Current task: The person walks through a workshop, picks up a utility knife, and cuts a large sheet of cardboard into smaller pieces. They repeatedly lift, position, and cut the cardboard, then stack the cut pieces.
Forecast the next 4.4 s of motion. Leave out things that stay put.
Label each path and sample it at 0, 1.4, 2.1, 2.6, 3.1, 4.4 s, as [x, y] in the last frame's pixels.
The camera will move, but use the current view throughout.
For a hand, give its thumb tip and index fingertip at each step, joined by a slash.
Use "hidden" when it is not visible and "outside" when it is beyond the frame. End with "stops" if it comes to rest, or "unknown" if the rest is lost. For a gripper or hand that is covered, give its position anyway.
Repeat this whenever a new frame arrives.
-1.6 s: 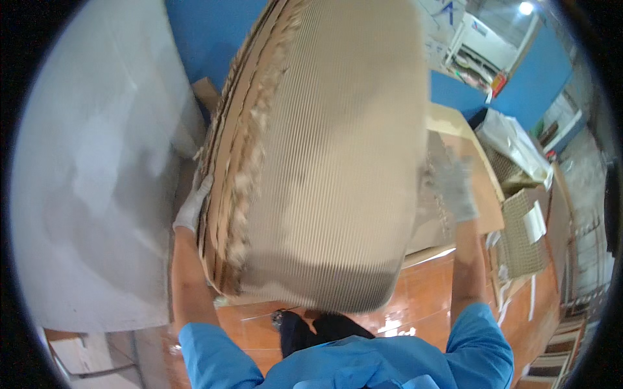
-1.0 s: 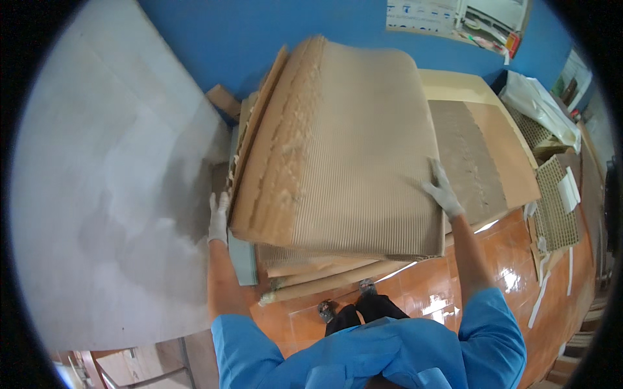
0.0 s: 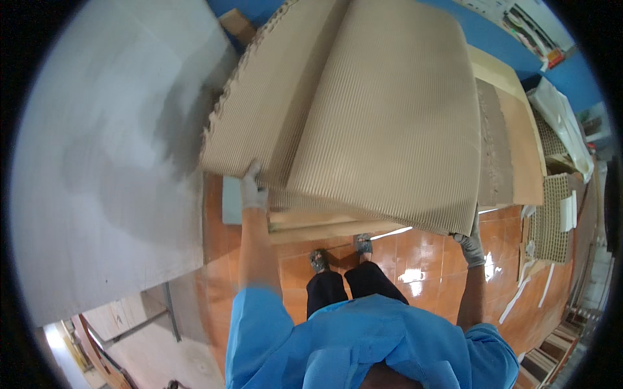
folded corrugated cardboard bundle: [355, 112] [382, 102] [369, 96] [383, 93] [367, 84] hidden
left hand: [258, 163]/[255, 161] [320, 227]/[302, 212] [284, 188]/[268, 181] [291, 238]/[281, 230] [310, 355]/[308, 351] outside
right hand: [457, 238]/[473, 202] [495, 202]/[505, 172] [488, 195]/[495, 176] [489, 204]/[493, 184] [433, 275]/[435, 277] [176, 363]/[177, 360]

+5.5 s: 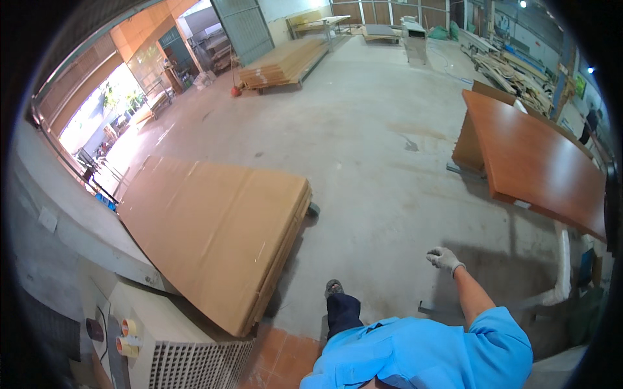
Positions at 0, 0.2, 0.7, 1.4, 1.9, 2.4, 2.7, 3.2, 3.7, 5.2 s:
left hand: [318, 367]/[320, 368] [289, 315]/[290, 316] [293, 204]/[277, 203] [282, 200]/[273, 207] [242, 148]/[241, 150] [220, 152]/[221, 155] [188, 151]/[188, 153] [182, 148]/[183, 150] [158, 146]/[159, 147] [134, 157]/[135, 158]
right hand: [430, 260]/[431, 258] [415, 246]/[418, 248] [420, 211]/[421, 215] [330, 124]/[334, 128] [306, 120]/[308, 121] [230, 113]/[232, 115] [245, 120]/[248, 119] [200, 116]/[203, 116] [188, 127]/[191, 128] [144, 135]/[145, 136]

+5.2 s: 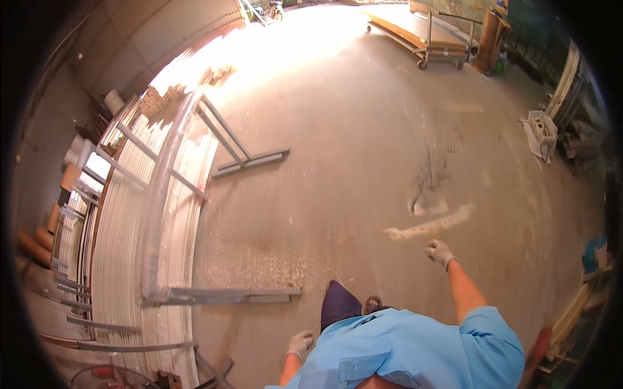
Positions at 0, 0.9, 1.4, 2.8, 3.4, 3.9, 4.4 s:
left hand: [313, 337]/[313, 335] [284, 156]/[284, 155] [279, 137]/[282, 143] [196, 111]/[197, 113] [192, 111]/[193, 114] [168, 129]/[169, 130] [155, 131]/[156, 133]
right hand: [427, 251]/[426, 251] [391, 143]/[392, 146] [326, 80]/[330, 83] [247, 79]/[248, 79] [203, 83]/[204, 83] [185, 99]/[187, 99] [176, 102]/[177, 102]

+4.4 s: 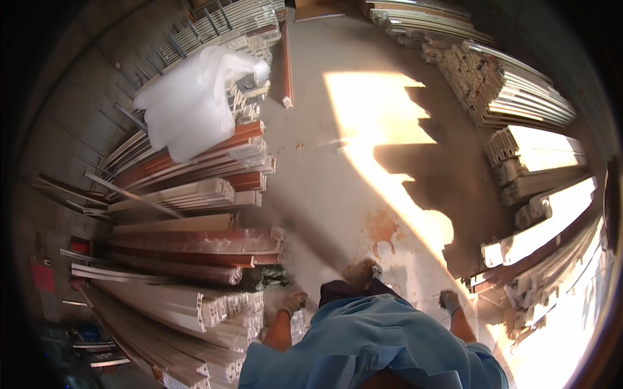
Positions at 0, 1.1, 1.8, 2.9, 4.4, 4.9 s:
left hand: [304, 295]/[304, 294] [319, 106]/[320, 109] [299, 48]/[299, 51] [297, 22]/[297, 24] [303, 8]/[303, 10] [310, 3]/[310, 5]
right hand: [441, 293]/[440, 298] [419, 110]/[418, 110] [379, 67]/[381, 70] [354, 27]/[356, 29] [340, 6]/[341, 7] outside

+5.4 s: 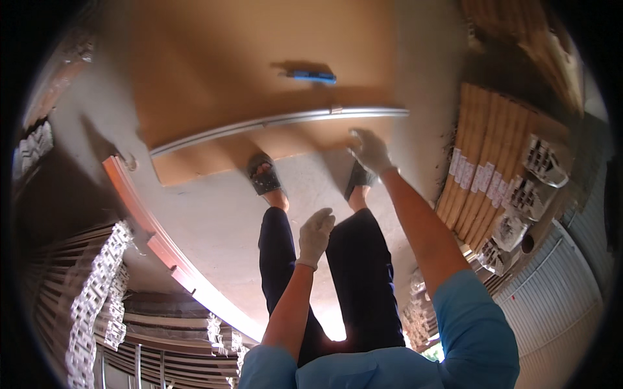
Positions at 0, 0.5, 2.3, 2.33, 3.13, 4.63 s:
blue utility knife: [311, 77] [311, 77] [306, 104] [303, 108] [304, 142] [431, 137]
long metal straightedge: [277, 120] [277, 120] [277, 120] [277, 120] [284, 147] [424, 136]
large brown cardboard sheet: [265, 58] [265, 58] [265, 58] [265, 58] [265, 58] [300, 91]
left hand: [331, 220]/[329, 214] [353, 209]/[349, 201] [339, 199]/[344, 197] [339, 199]/[344, 197] [329, 199]/[335, 193] [261, 148]/[262, 144]
right hand: [350, 146]/[353, 131] [348, 106]/[347, 103] [304, 112]/[308, 95] [302, 116]/[305, 98] [314, 141]/[309, 134] [421, 141]/[430, 138]

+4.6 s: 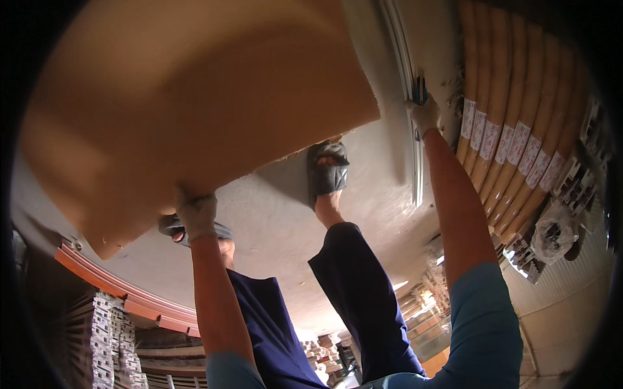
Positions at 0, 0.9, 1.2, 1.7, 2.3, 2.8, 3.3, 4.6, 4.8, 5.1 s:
blue utility knife: [421, 91] [522, 282] [501, 346] hidden outside outside outside [407, 362] [405, 356] [414, 348]
long metal straightedge: [409, 92] [516, 259] [530, 327] hidden hidden hidden hidden hidden hidden hidden
large brown cardboard sheet: [190, 92] hidden hidden hidden hidden outside outside outside [385, 388] [379, 382]
left hand: [177, 183]/[181, 174] outside outside outside outside outside outside [371, 383]/[370, 382] [370, 372]/[369, 370] [373, 368]/[372, 365]
right hand: [405, 100]/[418, 92] [526, 290]/[524, 261] [504, 352]/[502, 339] unknown

